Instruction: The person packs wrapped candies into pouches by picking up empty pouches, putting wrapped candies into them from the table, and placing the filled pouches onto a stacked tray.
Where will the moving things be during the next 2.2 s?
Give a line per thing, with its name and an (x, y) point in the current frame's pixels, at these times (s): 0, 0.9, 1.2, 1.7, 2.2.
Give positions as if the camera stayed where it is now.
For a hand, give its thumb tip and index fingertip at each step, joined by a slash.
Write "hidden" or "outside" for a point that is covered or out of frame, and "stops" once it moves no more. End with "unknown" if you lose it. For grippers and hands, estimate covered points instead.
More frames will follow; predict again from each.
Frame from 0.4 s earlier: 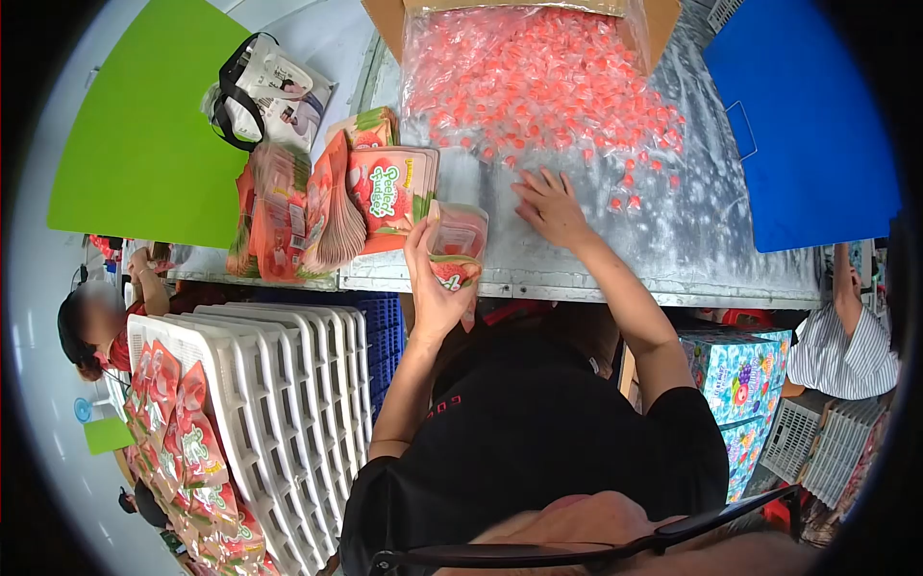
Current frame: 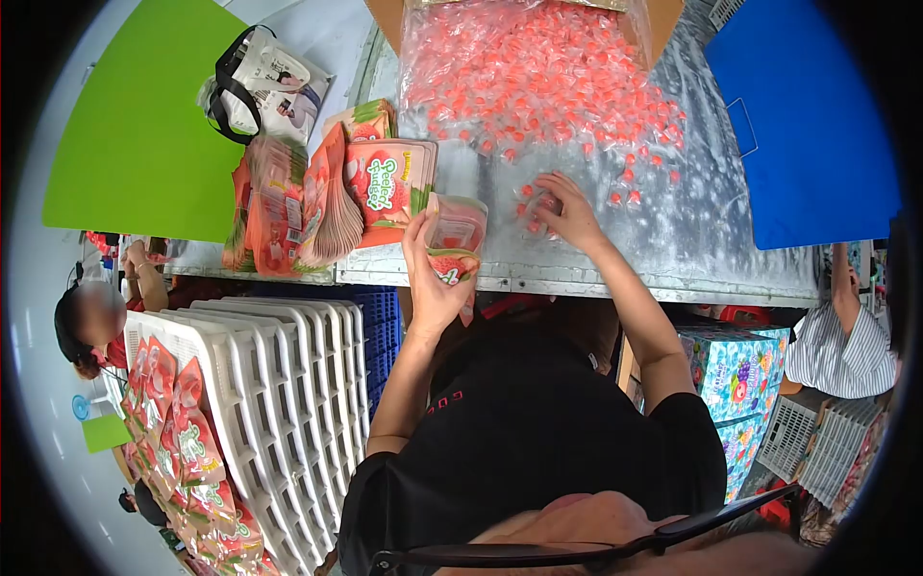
red and green candy pouch: (454, 245) (451, 246) (449, 253) (493, 223) (489, 218)
handful of wrapped red candies: (535, 207) (529, 210) (533, 221) (531, 177) hidden
left hand: (470, 265)/(434, 212) (468, 265)/(428, 215) (470, 272)/(425, 219) (507, 251)/(468, 195) (515, 241)/(469, 192)
right hand: (544, 208)/(539, 182) (525, 241)/(517, 192) (534, 226)/(530, 209) (547, 138)/(534, 136) (499, 178)/(491, 165)

